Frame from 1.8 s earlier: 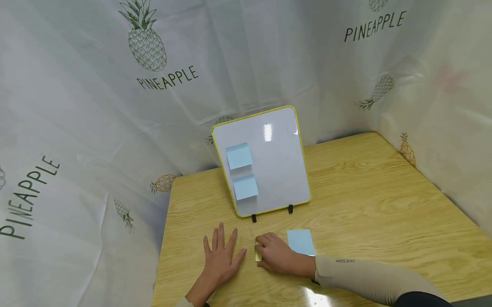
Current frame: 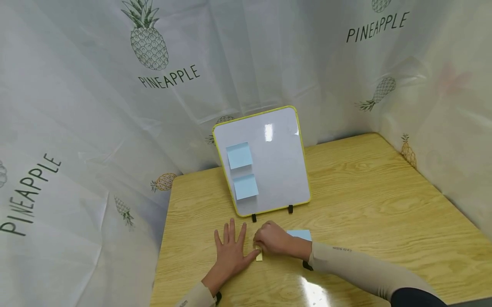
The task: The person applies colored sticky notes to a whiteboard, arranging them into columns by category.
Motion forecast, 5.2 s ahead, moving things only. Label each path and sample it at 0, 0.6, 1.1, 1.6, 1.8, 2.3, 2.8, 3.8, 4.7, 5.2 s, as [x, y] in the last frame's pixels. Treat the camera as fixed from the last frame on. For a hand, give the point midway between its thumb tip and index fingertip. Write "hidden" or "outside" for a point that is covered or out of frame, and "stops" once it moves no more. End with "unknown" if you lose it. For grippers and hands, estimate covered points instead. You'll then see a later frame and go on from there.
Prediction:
narrow yellow sticky note: [258, 247] [257, 242] [256, 232] [248, 203] [253, 189] [271, 167] [274, 153] [272, 149] stops
left hand: [253, 240] [252, 241] [253, 241] [252, 241] [253, 240] [254, 238] [258, 236] [263, 227] [260, 153] [265, 131]
right hand: [255, 247] [253, 244] [253, 230] [252, 207] [257, 192] [275, 169] [277, 157] [274, 153] stops

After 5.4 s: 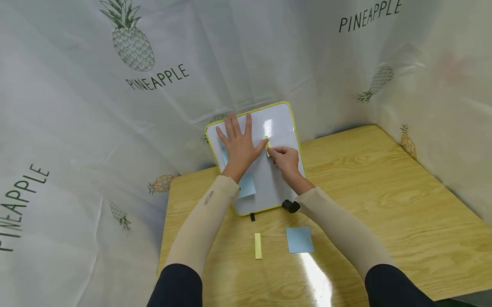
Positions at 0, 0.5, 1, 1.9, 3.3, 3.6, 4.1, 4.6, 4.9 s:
right hand: [270, 150] [270, 151] [270, 153] [284, 135] [281, 167] [278, 182] [271, 210] [261, 229] [256, 240]

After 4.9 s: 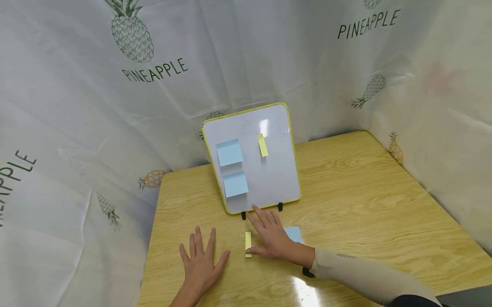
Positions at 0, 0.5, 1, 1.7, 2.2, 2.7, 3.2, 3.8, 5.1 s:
narrow yellow sticky note: [248, 244] [248, 244] [248, 244] [247, 245] [246, 245] [248, 247] [247, 244] [247, 232] [249, 197]
left hand: [220, 244] [223, 245] [224, 244] [226, 245] [227, 243] [236, 237] [240, 238] stops
right hand: [248, 237] [245, 256] [246, 256] [250, 259] [249, 254] [245, 249] [244, 246] [244, 230] [255, 200]

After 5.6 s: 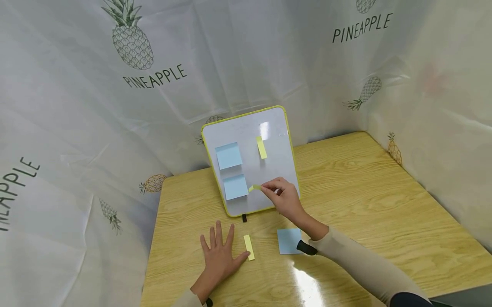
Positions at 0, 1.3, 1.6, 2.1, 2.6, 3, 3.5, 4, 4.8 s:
narrow yellow sticky note: [256, 188] [272, 183] [271, 181] stops
left hand: [241, 242] [236, 211] [241, 194] unknown
right hand: [262, 191] [276, 186] stops

